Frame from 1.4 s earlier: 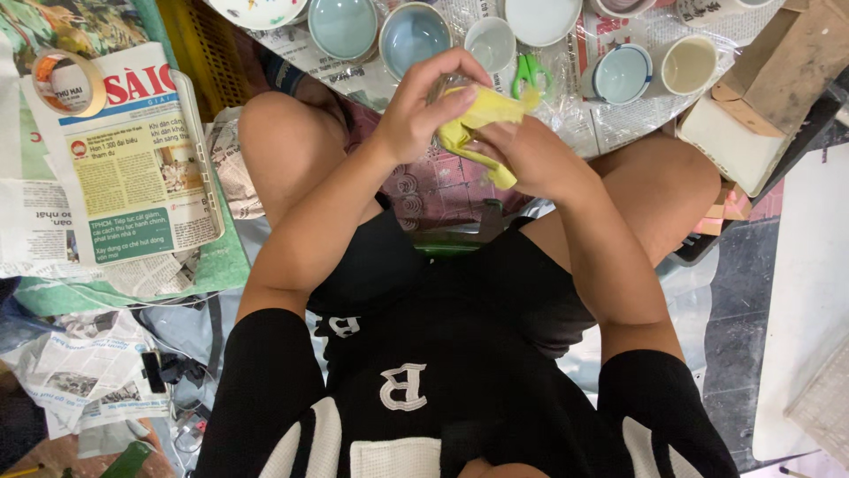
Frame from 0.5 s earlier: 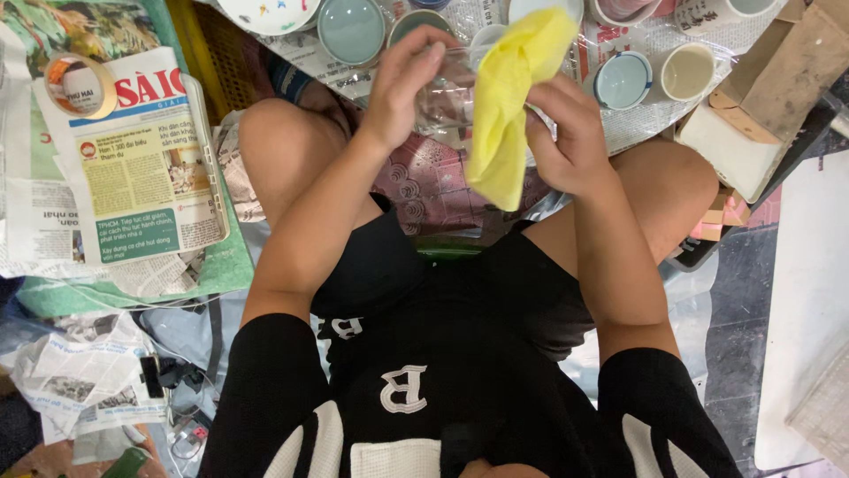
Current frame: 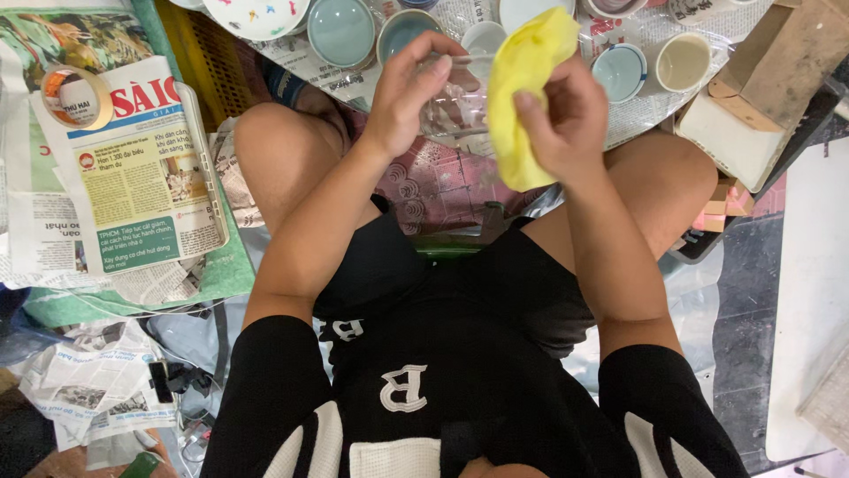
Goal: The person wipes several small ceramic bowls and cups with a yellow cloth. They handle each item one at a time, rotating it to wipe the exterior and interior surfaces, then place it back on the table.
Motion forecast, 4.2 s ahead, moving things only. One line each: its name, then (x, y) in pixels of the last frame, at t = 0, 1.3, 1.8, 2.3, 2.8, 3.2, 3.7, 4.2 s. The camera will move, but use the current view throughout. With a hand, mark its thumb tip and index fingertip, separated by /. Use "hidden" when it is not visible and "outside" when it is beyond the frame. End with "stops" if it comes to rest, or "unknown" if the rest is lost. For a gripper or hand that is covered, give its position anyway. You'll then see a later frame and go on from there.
yellow cloth: (525, 93) (509, 90) (512, 91) (492, 86) (516, 53) (477, 78) (464, 112) (499, 116)
clear drinking glass: (460, 96) (423, 88) (466, 66) (471, 85) (476, 106) (431, 66) (454, 60) (458, 102)
left hand: (444, 64)/(463, 57) (420, 84)/(431, 24) (463, 115)/(479, 47) (474, 132)/(481, 66) (482, 156)/(474, 52) (464, 108)/(432, 22) (441, 87)/(439, 49) (483, 120)/(464, 62)
right hand: (521, 93)/(534, 79) (527, 100)/(513, 77) (534, 182)/(492, 147) (476, 145)/(503, 77) (539, 91)/(496, 73) (452, 135)/(445, 106) (455, 143)/(465, 120) (480, 111)/(497, 69)

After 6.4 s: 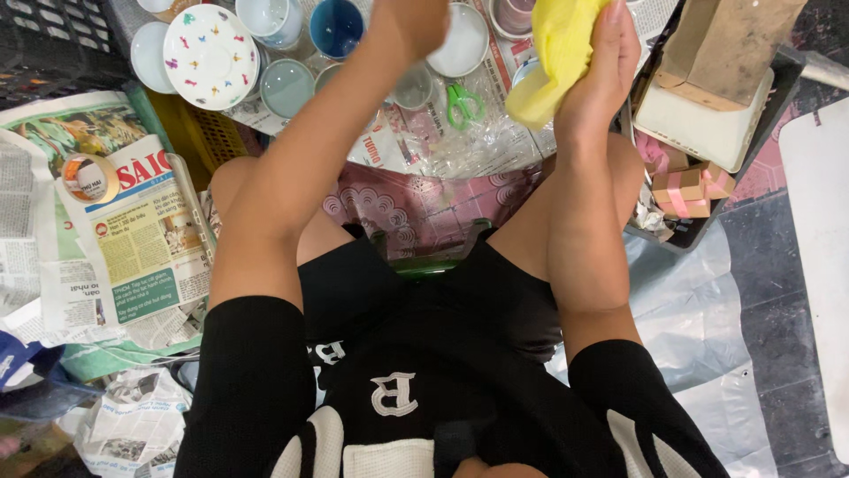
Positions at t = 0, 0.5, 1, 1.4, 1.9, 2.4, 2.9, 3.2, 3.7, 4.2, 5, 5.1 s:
yellow cloth: (557, 56) (546, 61) (543, 61) (459, 62) (437, 86) (332, 143) (330, 140) (340, 136) (358, 99) (317, 151) (381, 153) (387, 147)
white ceramic lid with flower pattern: (459, 40) (472, 43) (461, 31) (364, 138) (331, 180) (314, 150) (297, 122) (288, 107) (341, 157) (276, 109) (315, 121) (324, 114)
right hand: (617, 17)/(589, 8) (609, 12)/(571, 23) (601, 20)/(572, 28) (503, 45)/(497, 36) (465, 72)/(458, 71) (370, 168)/(357, 106) (361, 178)/(347, 146) (361, 185)/(370, 162) (345, 191)/(356, 114) (344, 204)/(336, 154) (412, 137)/(397, 130) (417, 130)/(405, 123)

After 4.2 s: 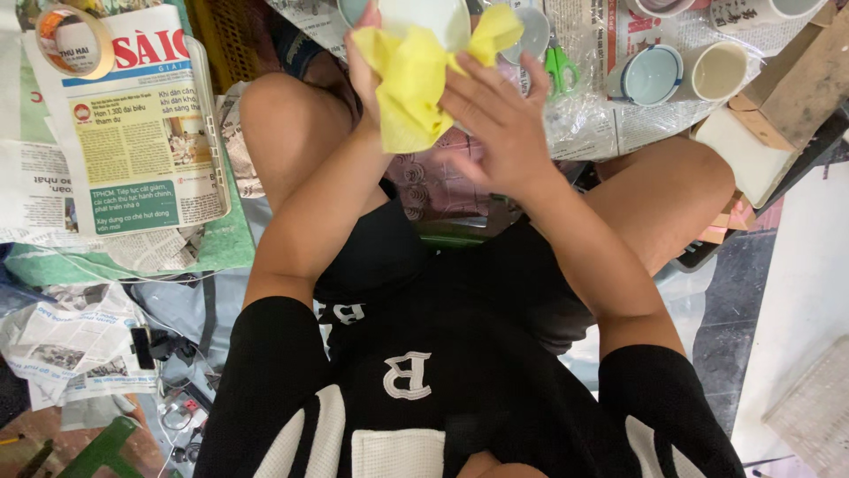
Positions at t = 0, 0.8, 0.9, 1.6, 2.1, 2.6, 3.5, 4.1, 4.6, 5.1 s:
yellow cloth: (417, 82) (498, 107) (506, 101) (544, 33) (452, 75) (513, 65) (502, 55) (512, 55) (529, 36) (523, 60)
white ceramic lid with flower pattern: (422, 19) (478, 51) (483, 45) (480, 80) (388, 51) (468, 40) (494, 115) (473, 87) (493, 76) (496, 107)
left hand: (373, 20)/outside (476, 41)/(471, 38) (475, 33)/(473, 41) (474, 35)/(473, 25) (434, 40)/(434, 45) outside (497, 81)/(495, 49) (469, 67)/(464, 64) (482, 61)/(466, 56) (486, 97)/(465, 93)
right hand: (431, 154)/(437, 92) (541, 97)/(532, 85) (549, 90)/(542, 79) (526, 87)/(511, 93) (451, 116)/(440, 107) (494, 118)/(484, 102) (510, 88)/(510, 72) (507, 92)/(536, 52) (535, 81)/(532, 54) (539, 98)/(526, 75)

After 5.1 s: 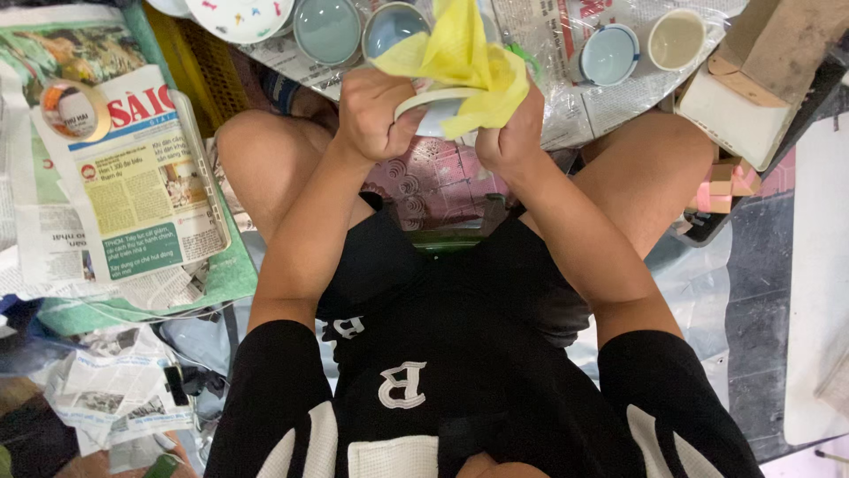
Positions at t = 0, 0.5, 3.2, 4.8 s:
yellow cloth: (464, 64) (481, 47) (703, 8) (660, 11)
white ceramic lid with flower pattern: (442, 112) (446, 84) outside hidden
left hand: (429, 103)/(413, 103) (430, 92)/(415, 93) outside (506, 3)/outside
right hand: (486, 96)/(470, 77) (488, 89)/(469, 78) outside outside

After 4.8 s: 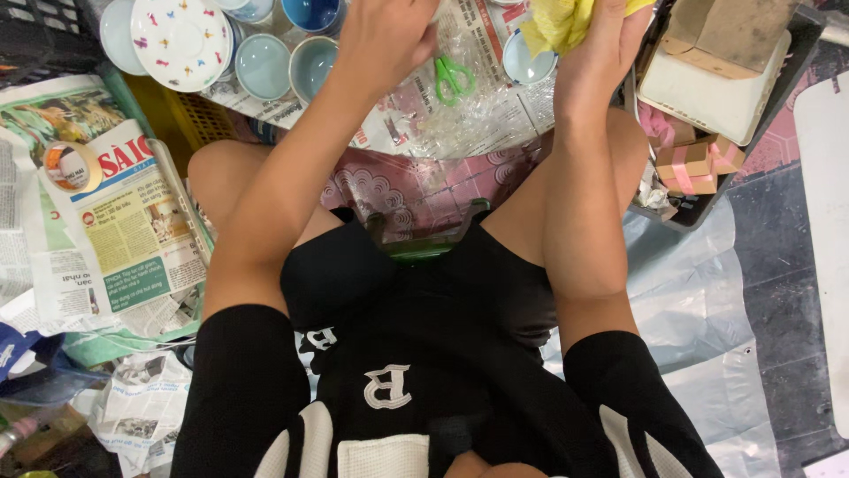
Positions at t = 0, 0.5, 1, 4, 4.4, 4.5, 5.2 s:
yellow cloth: (568, 20) (553, 20) (555, 18) outside (425, 33) (399, 20) (329, 130)
clear drinking glass: hidden hidden hidden hidden (350, 19) (354, 84) hidden
left hand: (424, 37)/(426, 16) (418, 91)/(423, 79) (421, 87)/(427, 71) outside (296, 42)/(299, 33) (312, 73)/(316, 67) (364, 164)/(349, 109)
right hand: outside outside outside outside (490, 23)/outside (441, 37)/(419, 6) (343, 165)/(337, 72)

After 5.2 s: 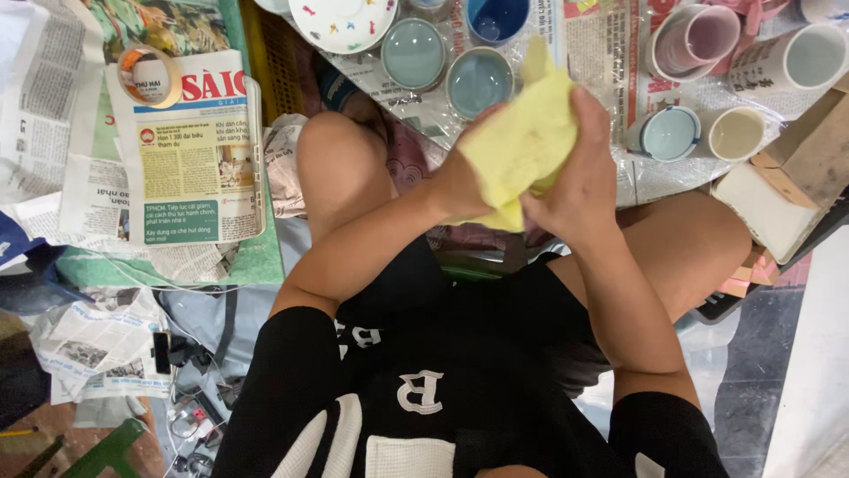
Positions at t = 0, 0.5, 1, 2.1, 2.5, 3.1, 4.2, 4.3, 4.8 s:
yellow cloth: (521, 139) (531, 153) (527, 210) (502, 165) (505, 181) (511, 205) (573, 131) (572, 135) (684, 139)
clear drinking glass: hidden hidden hidden hidden hidden hidden (524, 155) (504, 148) (534, 155)
left hand: (535, 182)/(546, 126) (520, 185)/(541, 163) (509, 188)/(527, 180) (512, 182)/(519, 148) (520, 216)/(529, 186) (499, 197)/(514, 184) (499, 157)/(542, 105) (458, 127)/(527, 89) (532, 207)/(557, 115)
right hand: (505, 173)/(579, 94) (514, 188)/(534, 131) (568, 224)/(507, 160) (494, 159)/(553, 107) (488, 191)/(523, 121) (509, 211)/(492, 173) (560, 147)/(561, 118) (571, 140)/(572, 114) (629, 129)/(640, 108)

